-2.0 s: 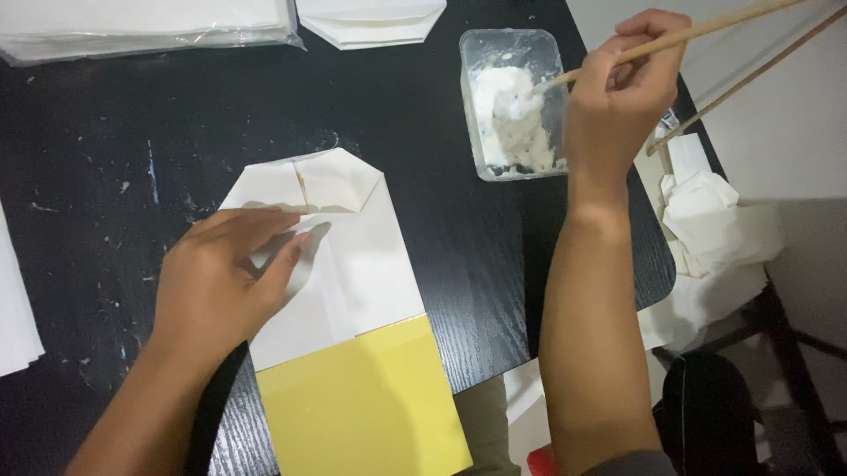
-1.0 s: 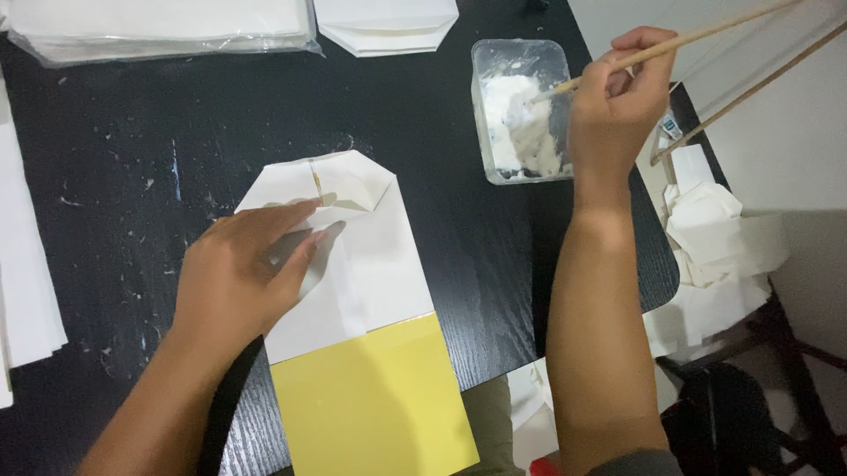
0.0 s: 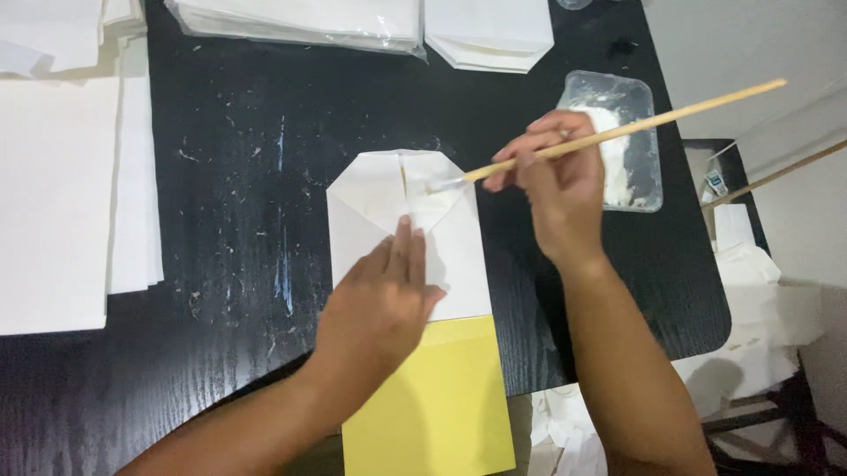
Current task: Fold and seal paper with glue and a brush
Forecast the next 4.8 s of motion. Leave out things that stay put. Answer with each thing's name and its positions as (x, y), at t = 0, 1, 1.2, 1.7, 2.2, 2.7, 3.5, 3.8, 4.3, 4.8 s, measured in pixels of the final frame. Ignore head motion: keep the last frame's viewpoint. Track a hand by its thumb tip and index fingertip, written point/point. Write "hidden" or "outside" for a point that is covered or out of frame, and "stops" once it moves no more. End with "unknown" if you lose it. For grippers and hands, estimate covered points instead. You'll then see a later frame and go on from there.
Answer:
long wooden glue brush: (609, 135) (555, 139) (532, 150) (538, 146) (539, 141) (544, 139) (523, 120) (572, 107) (588, 106) (593, 108)
left hand: (441, 289)/(418, 232) (457, 314)/(430, 247) (459, 317)/(434, 249) (461, 316)/(436, 248) (461, 319)/(434, 248) (462, 318)/(434, 248) (375, 236)/(386, 221) stops
right hand: (521, 147)/(537, 134) (461, 172)/(477, 160) (440, 179)/(455, 165) (443, 185)/(457, 163) (448, 187)/(463, 164) (451, 180)/(466, 161) (451, 165)/(461, 148) (478, 153)/(489, 137) (488, 148)/(502, 134) (491, 150)/(504, 133)

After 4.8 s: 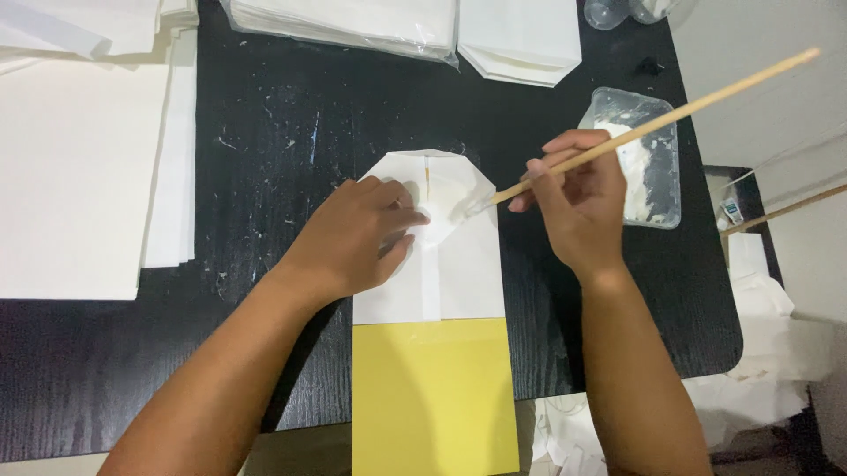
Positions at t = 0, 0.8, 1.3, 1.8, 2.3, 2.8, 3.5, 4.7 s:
long wooden glue brush: (641, 131) (633, 152) (642, 151) (633, 153) (665, 140) (655, 139) (633, 144) (660, 163)
right hand: (534, 165)/(548, 149) (522, 181)/(528, 164) (529, 179)/(536, 162) (522, 184)/(529, 163) (551, 166)/(565, 149) (559, 156)/(576, 139) (545, 161)/(557, 142) (607, 142)/(592, 123)

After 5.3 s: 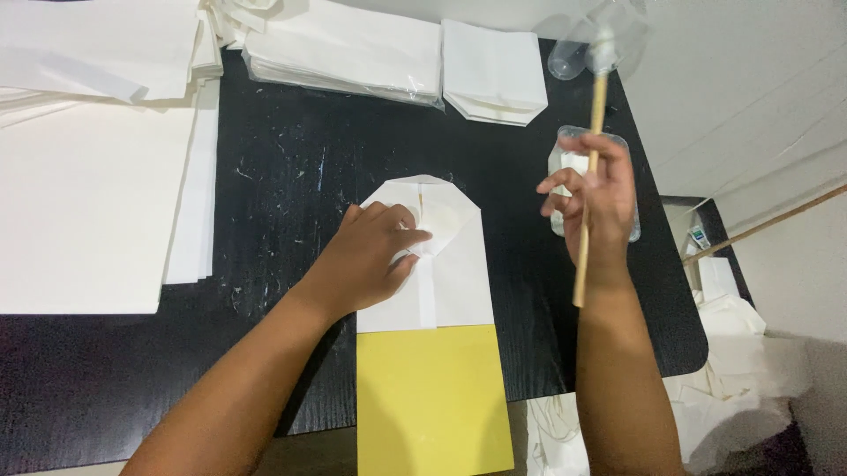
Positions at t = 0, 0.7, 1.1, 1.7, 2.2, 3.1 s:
long wooden glue brush: (593, 169) (607, 186) (604, 188) (609, 196) stops
left hand: (412, 257)/(424, 241) (414, 257)/(423, 238) (415, 257)/(423, 237) (409, 252)/(419, 230) (414, 236)/(416, 209) (415, 239)/(416, 221)
right hand: (588, 183)/(586, 141) (594, 189)/(602, 162) (577, 184)/(593, 166) (499, 199)/(495, 182) (443, 253)/(438, 228) (449, 237)/(435, 222)

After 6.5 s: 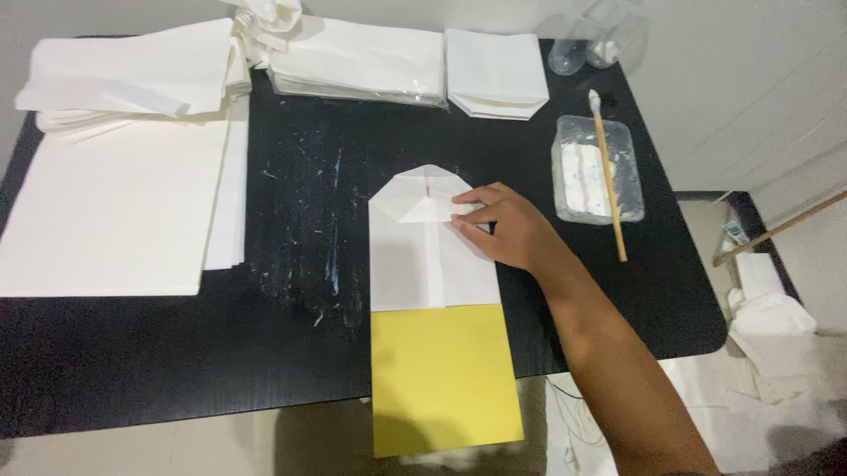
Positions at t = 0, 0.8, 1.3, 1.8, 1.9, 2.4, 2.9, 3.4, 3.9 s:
long wooden glue brush: (609, 176) (609, 176) (609, 176) (609, 176) (609, 176) (609, 176) (609, 176) (602, 160) (742, 122)
folded white paper bag with yellow insert: (434, 278) (424, 278) (425, 275) (427, 266) (427, 265) (426, 260) (424, 260) (432, 260) (433, 264)
right hand: (460, 222)/(453, 223) (450, 224)/(441, 224) (450, 220)/(442, 221) (452, 211)/(447, 213) (450, 208)/(447, 210) (452, 208)/(458, 207) (654, 158)/(623, 122) (604, 165)/(590, 145) (691, 125)/(674, 125)

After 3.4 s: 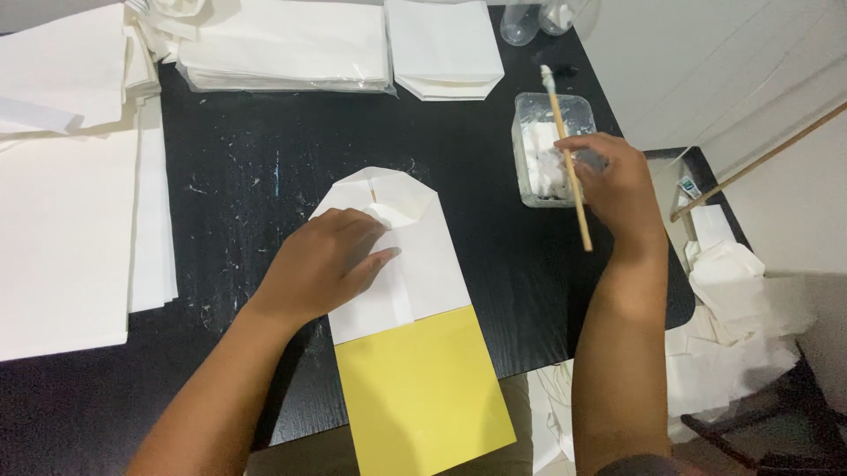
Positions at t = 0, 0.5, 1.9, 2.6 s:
long wooden glue brush: (568, 159) (714, 121) (687, 93) (699, 98)
left hand: (389, 253)/(382, 231) (384, 254)/(380, 233) (381, 256)/(379, 229) (374, 244)/(377, 229)
right hand: (570, 163)/(554, 143) (661, 126)/(642, 124) (618, 119)/(620, 125) (634, 120)/(635, 122)

